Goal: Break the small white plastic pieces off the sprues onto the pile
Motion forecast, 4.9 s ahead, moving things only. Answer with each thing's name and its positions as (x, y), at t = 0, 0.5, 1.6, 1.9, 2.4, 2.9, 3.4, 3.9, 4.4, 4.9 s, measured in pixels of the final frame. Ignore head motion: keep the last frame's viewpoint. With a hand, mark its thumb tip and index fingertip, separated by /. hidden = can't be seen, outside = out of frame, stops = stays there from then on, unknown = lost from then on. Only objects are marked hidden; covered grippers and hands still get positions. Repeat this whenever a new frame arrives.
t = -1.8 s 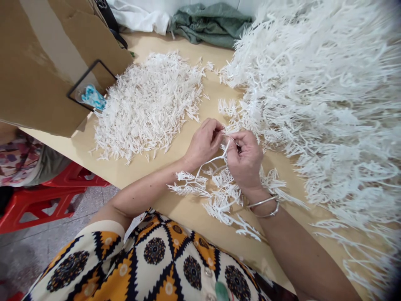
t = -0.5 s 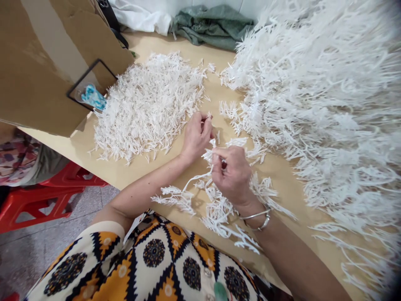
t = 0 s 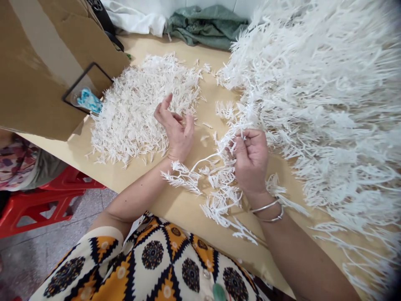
white plastic branched sprue: (219, 167) (219, 169) (222, 168) (219, 169) (220, 170) (222, 169) (221, 167) (222, 173) (218, 175) (218, 182)
left hand: (193, 110)/(173, 95) (227, 133)/(221, 135) (212, 118)/(207, 112) (229, 137)/(230, 132) (224, 130)/(222, 132) (226, 137)/(231, 129) (223, 130)/(218, 130) (227, 136)/(225, 135) (230, 144)/(225, 137) (239, 161)/(231, 156)
right hand: (236, 138)/(238, 138) (227, 140)/(229, 141) (238, 138)/(239, 137) (231, 137)/(235, 136) (229, 138)/(234, 136) (236, 133)/(240, 132) (244, 133)/(250, 122) (234, 138)/(231, 135) (228, 137)/(231, 136) (237, 132)/(238, 133)

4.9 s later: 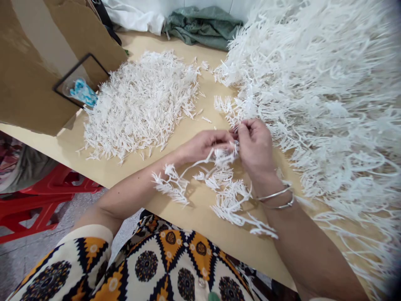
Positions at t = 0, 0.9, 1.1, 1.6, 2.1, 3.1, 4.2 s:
white plastic branched sprue: (219, 176) (222, 170) (223, 169) (223, 171) (221, 170) (222, 168) (217, 166)
left hand: (241, 150)/(231, 148) (235, 139)/(223, 135) (226, 124)/(218, 127) (237, 138)/(225, 138) (228, 136)/(230, 123) (228, 134)/(224, 133) (214, 124)/(217, 102)
right hand: (236, 125)/(237, 127) (229, 133)/(228, 129) (232, 130)/(233, 128) (232, 127)/(236, 127) (242, 129)/(239, 127) (233, 129)/(236, 112) (234, 132)/(228, 119)

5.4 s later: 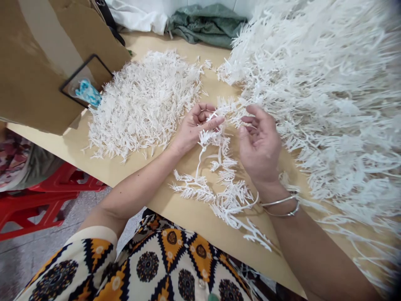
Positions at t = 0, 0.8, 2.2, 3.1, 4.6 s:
left hand: (222, 115)/(216, 107) (230, 118)/(215, 126) (235, 124)/(228, 130) (235, 121)/(223, 132) (242, 139)/(227, 133)
right hand: (242, 128)/(249, 107) (218, 143)/(228, 121) (230, 131)/(241, 122) (242, 122)/(245, 118) (239, 124)/(240, 119)

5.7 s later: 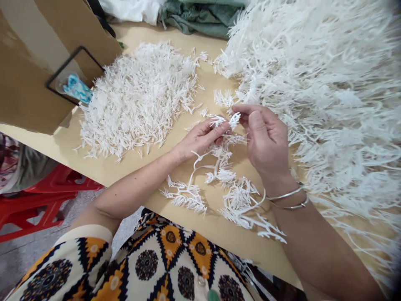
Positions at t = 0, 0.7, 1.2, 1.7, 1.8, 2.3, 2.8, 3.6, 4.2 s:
left hand: (235, 123)/(223, 136) (235, 127)/(225, 134) (235, 124)/(223, 134) (235, 125)/(223, 135) (236, 128)/(223, 138) (235, 123)/(225, 133) (229, 125)/(218, 121) (239, 131)/(225, 137) (234, 127)/(220, 134)

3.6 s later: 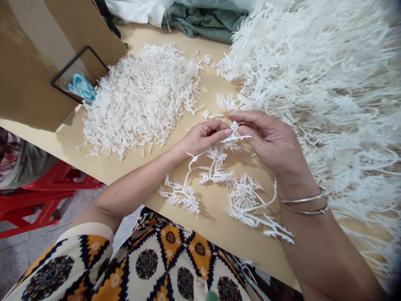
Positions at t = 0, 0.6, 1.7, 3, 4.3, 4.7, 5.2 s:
white plastic branched sprue: (217, 166) (217, 166) (223, 166) (223, 167) (226, 171) (225, 167) (226, 166)
left hand: (242, 133)/(227, 139) (237, 129)/(222, 135) (239, 126)/(225, 137) (235, 126)/(223, 132) (247, 145)/(234, 144) (234, 129)/(225, 129) (234, 128)/(226, 129)
right hand: (235, 128)/(233, 122) (236, 126)/(240, 124) (255, 113)/(249, 113) (232, 130)/(231, 126) (249, 124)/(244, 122) (228, 131)/(227, 133) (234, 127)/(232, 131)

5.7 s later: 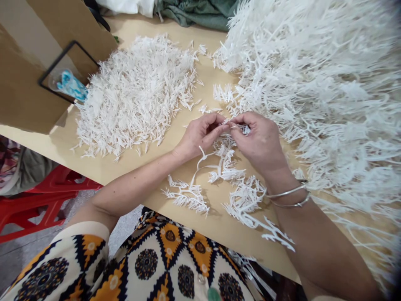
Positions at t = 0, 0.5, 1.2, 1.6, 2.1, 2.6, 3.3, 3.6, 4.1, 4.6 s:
white plastic branched sprue: (224, 165) (226, 165) (227, 164) (225, 162) (224, 164) (227, 162) (229, 154) (231, 154) (226, 150) (226, 155)
left hand: (232, 125)/(225, 128) (235, 125)/(232, 122) (231, 125)/(225, 125) (231, 122)/(220, 119) (235, 128)/(223, 131) (232, 119)/(227, 117) (222, 107)/(222, 105) (240, 132)/(230, 126) (228, 114)/(221, 117) (227, 115)/(221, 120)
right hand: (230, 128)/(229, 127) (245, 110)/(245, 106) (227, 126)/(234, 120) (228, 127)/(237, 111) (238, 125)/(234, 123) (250, 108)/(248, 97) (247, 111)/(253, 106) (256, 106)/(257, 103) (254, 109)/(256, 102) (221, 129)/(236, 104)

